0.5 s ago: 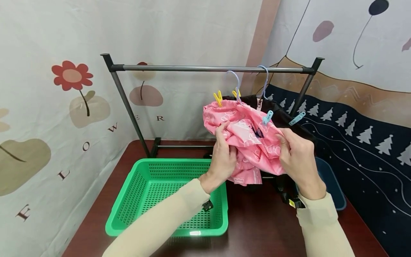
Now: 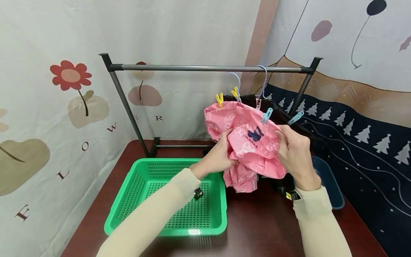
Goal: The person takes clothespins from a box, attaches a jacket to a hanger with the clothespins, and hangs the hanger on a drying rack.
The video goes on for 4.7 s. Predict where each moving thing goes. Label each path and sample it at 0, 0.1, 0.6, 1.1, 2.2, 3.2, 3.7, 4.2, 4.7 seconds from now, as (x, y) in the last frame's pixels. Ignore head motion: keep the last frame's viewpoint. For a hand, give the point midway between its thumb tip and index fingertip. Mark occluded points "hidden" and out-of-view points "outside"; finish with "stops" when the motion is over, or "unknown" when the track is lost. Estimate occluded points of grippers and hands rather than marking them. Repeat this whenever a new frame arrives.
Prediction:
pink jacket pinned to a light blue hanger: (245, 141) (245, 141) (242, 144) (244, 142) (235, 146) (235, 147) (236, 147) (235, 147) (230, 142)
left hand: (231, 144) (230, 146) (213, 144) (204, 132) (180, 137) (119, 105) (121, 104) stops
right hand: (270, 129) (271, 129) (275, 128) (279, 128) (267, 137) (266, 139) (266, 139) (267, 139) (261, 131)

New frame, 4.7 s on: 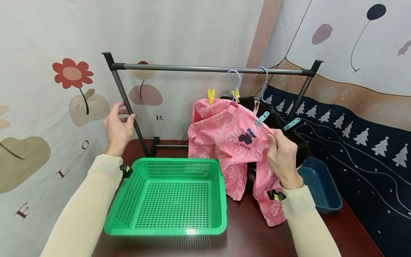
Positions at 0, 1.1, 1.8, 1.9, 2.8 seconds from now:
pink jacket pinned to a light blue hanger: (231, 143) (215, 131) (211, 135) stops
right hand: (262, 133) (236, 117) (231, 124) (231, 125) (239, 132)

